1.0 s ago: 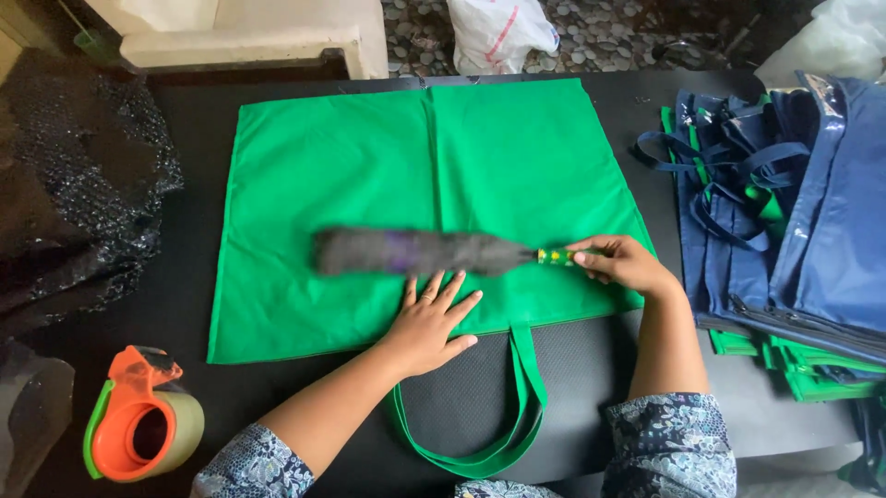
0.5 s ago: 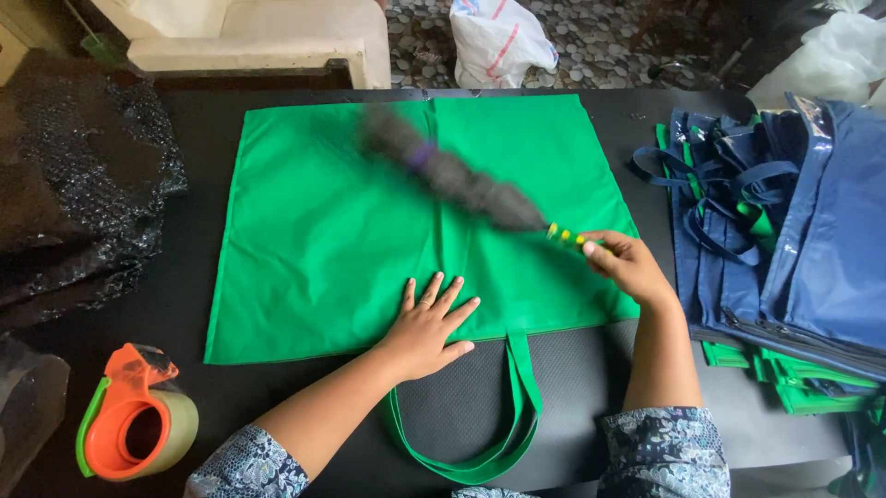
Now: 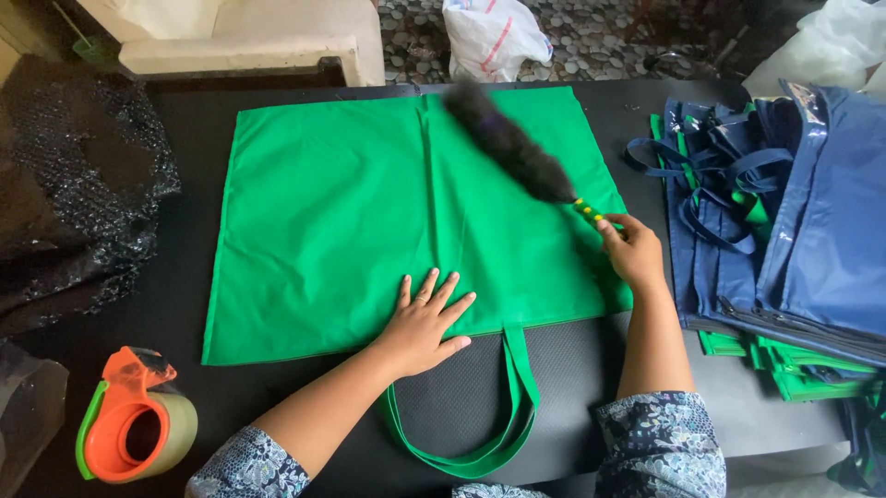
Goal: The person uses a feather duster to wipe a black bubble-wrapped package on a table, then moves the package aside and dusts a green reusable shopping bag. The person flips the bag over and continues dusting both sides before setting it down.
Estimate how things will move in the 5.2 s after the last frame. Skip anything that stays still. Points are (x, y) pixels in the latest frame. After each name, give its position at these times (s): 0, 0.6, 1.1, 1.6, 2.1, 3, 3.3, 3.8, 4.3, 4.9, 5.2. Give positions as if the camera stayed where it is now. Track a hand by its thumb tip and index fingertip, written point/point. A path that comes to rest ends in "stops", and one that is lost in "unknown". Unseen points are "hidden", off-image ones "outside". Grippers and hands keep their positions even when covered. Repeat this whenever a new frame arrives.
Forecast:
dark feather duster with green handle: (530, 163) (607, 178) (500, 258) (601, 154) (574, 180) (669, 165) (655, 157) (657, 167) stops
green reusable shopping bag: (428, 219) (428, 219) (428, 219) (428, 219) (428, 219) (428, 219) (428, 219) (433, 226) (452, 213) (433, 125) (374, 107)
left hand: (466, 342)/(474, 296) (468, 340)/(472, 293) (469, 339)/(472, 293) (465, 342)/(472, 296) (465, 342)/(472, 296) (466, 342)/(473, 297) (466, 342)/(474, 296) (481, 338)/(473, 278) (544, 273)/(517, 253) (490, 200)/(497, 183) (365, 222)/(398, 196)
right hand: (598, 222)/(601, 217) (674, 239)/(667, 239) (626, 267)/(613, 268) (657, 226)/(655, 228) (655, 237)/(653, 240) (676, 238)/(697, 226) (608, 250)/(637, 236) (605, 235)/(605, 242) (575, 244)/(559, 246) (507, 257)/(495, 286) (508, 255)/(526, 242)

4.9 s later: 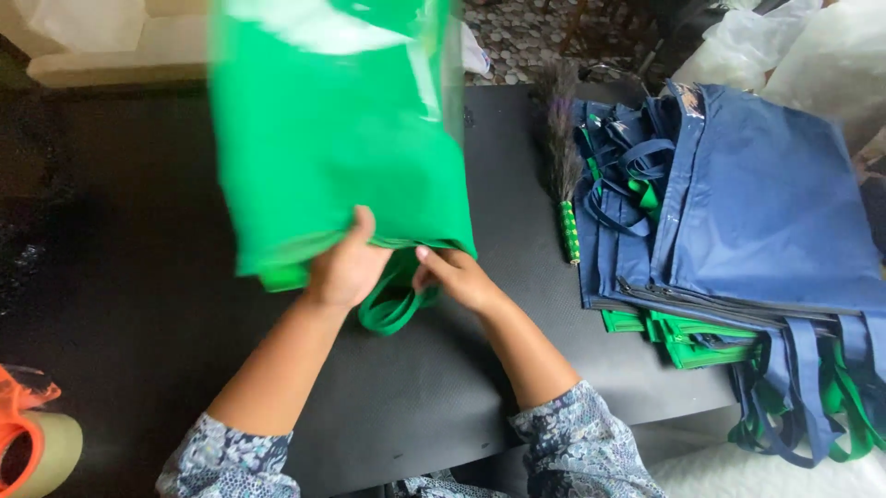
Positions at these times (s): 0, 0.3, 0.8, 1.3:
green reusable shopping bag: (339, 125) (276, 108) (297, 186) (301, 180)
left hand: (382, 191)/(395, 176) (251, 216)/(287, 190) (226, 270)/(256, 260) (247, 260)/(252, 249)
right hand: (416, 250)/(409, 279) (418, 248)/(437, 235) (454, 243)/(464, 215) (471, 228)/(472, 210)

